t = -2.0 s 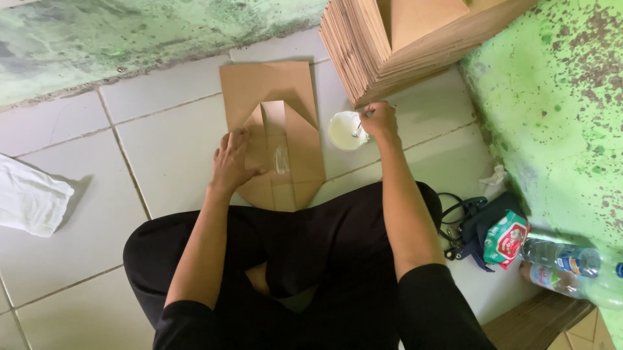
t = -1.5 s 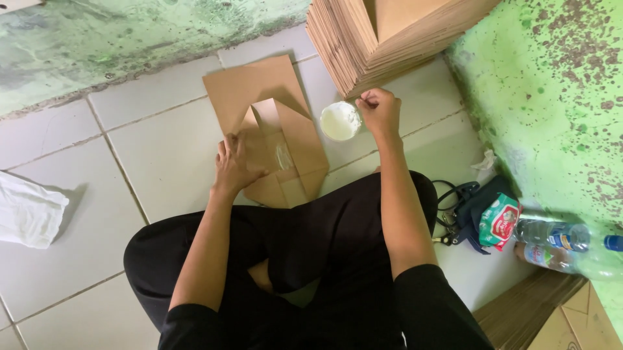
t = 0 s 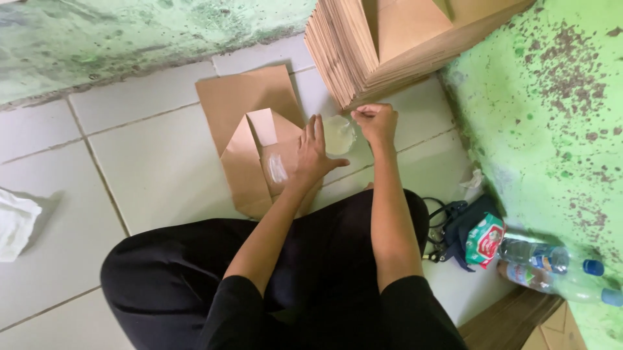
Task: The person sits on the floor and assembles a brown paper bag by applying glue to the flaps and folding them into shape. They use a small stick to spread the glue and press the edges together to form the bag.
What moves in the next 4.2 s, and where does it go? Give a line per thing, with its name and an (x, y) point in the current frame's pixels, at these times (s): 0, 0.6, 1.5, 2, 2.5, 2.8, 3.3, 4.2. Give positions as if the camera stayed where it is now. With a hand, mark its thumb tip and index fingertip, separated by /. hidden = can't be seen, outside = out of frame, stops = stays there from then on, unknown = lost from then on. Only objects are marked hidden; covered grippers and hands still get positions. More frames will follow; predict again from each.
small glue stick: (349, 119) (347, 118) (244, 132) (234, 148) (231, 154) (236, 144) (232, 154) (233, 155)
left hand: (349, 167)/(319, 116) (344, 167)/(321, 111) (232, 167)/(216, 145) (233, 161)/(232, 151) (228, 164)/(232, 153) stops
right hand: (355, 114)/(357, 109) (353, 114)/(353, 104) (252, 122)/(256, 115) (240, 138)/(242, 132) (236, 143)/(236, 137) (243, 135)/(243, 129) (238, 144)/(237, 138) (238, 146)/(238, 140)

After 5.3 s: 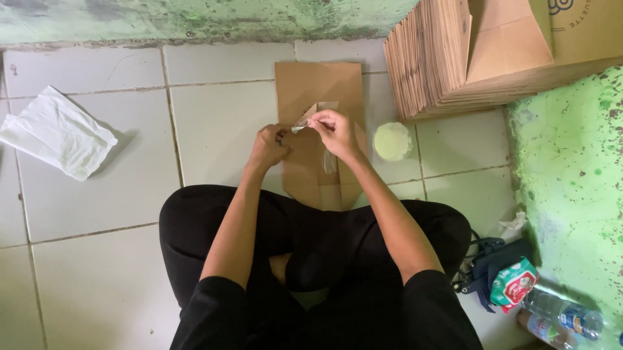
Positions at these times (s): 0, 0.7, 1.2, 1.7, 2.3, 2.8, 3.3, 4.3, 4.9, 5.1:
small glue stick: (302, 127) (315, 115) (355, 104) (352, 109) (358, 120) (352, 109) (355, 109) (328, 103) (331, 103) (340, 104)
right hand: (311, 121)/(311, 117) (327, 110)/(325, 109) (370, 100)/(374, 97) (363, 103)/(368, 101) (366, 111)/(366, 108) (361, 103)/(362, 100) (364, 103)/(365, 100) (337, 97)/(341, 95) (339, 99)/(342, 98) (349, 99)/(351, 97)

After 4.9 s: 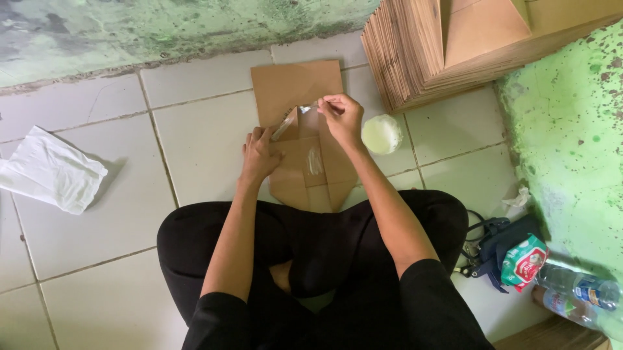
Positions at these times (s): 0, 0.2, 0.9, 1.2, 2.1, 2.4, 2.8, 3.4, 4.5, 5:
small glue stick: (311, 106) (321, 106) (314, 106) (289, 123) (375, 111) (397, 124) (390, 133) (383, 134) (389, 131) (342, 172)
brown paper bag with folded flaps: (305, 134) (305, 134) (305, 134) (305, 134) (297, 120) (298, 118) stops
left hand: (282, 158)/(277, 132) (283, 158)/(276, 133) (283, 157)/(276, 131) (284, 156)/(276, 130) (276, 137)/(265, 115) (274, 130)/(262, 111) (318, 164)/(317, 152) (328, 193)/(332, 164) stops
right hand: (319, 101)/(322, 99) (329, 100)/(331, 98) (323, 101)/(325, 99) (295, 120)/(297, 117) (383, 101)/(391, 101) (405, 114)/(407, 109) (394, 127)/(394, 122) (385, 128)/(383, 125) (400, 122)/(401, 116) (346, 163)/(344, 162)

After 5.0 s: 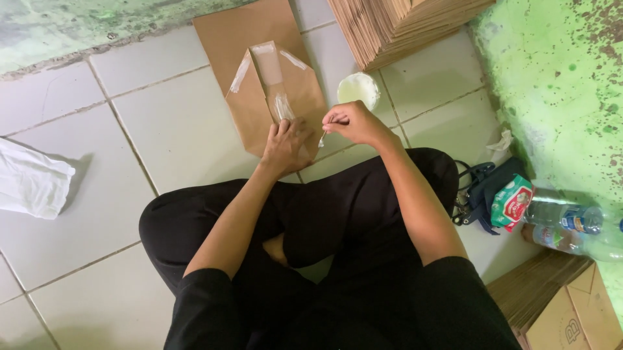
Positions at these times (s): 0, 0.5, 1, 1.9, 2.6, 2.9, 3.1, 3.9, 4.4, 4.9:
small glue stick: (323, 136) (318, 142) (327, 125) (319, 143) (322, 140) (331, 118) (320, 137) (320, 141) (319, 142) (370, 80)
right hand: (326, 126)/(324, 125) (321, 135)/(319, 134) (328, 117)/(327, 116) (320, 134)/(319, 133) (324, 132)/(322, 130) (335, 106)/(336, 104) (324, 128)/(323, 125) (320, 130)/(322, 128) (319, 132)/(321, 130) (378, 71)/(381, 68)

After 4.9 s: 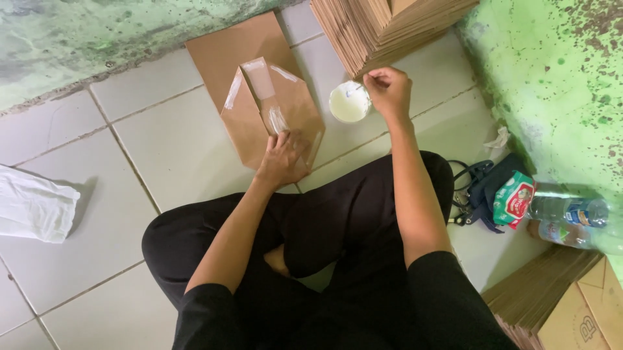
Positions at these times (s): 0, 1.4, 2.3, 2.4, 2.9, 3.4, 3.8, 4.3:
small glue stick: (357, 87) (351, 97) (255, 164) (256, 162) (256, 160) (256, 161) (256, 161) (269, 164)
left hand: (308, 171)/(307, 144) (256, 167)/(244, 149) (250, 153)/(251, 149) (250, 153)/(252, 148) (253, 153)/(252, 148) (250, 153)/(248, 151) (247, 153)/(248, 149) (244, 151)/(252, 152)
right hand: (364, 78)/(367, 75) (356, 86)/(356, 84) (255, 157)/(252, 154) (257, 153)/(255, 150) (257, 152)/(255, 150) (258, 151)/(257, 149) (257, 152)/(254, 150) (269, 154)/(267, 154)

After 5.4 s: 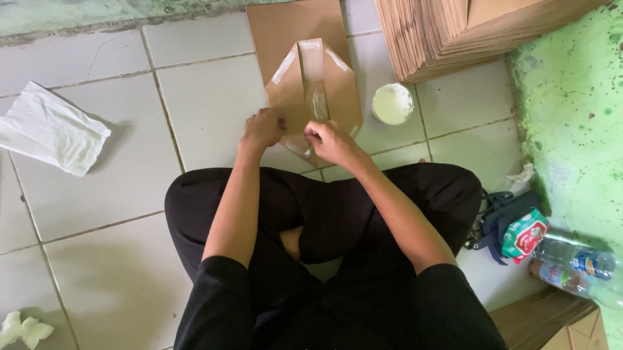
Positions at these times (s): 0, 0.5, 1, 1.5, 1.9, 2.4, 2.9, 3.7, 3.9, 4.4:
small glue stick: (310, 147) (305, 145) (329, 154) (337, 151) (339, 150) (340, 149) (319, 145) (326, 148) (333, 147) (334, 148)
right hand: (307, 139)/(307, 139) (306, 135)/(304, 134) (328, 142)/(332, 140) (335, 136)/(338, 135) (335, 135)/(339, 136) (340, 135)/(341, 136) (320, 132)/(326, 133) (321, 134)/(328, 134) (331, 131)/(336, 132) (327, 133)/(334, 134)

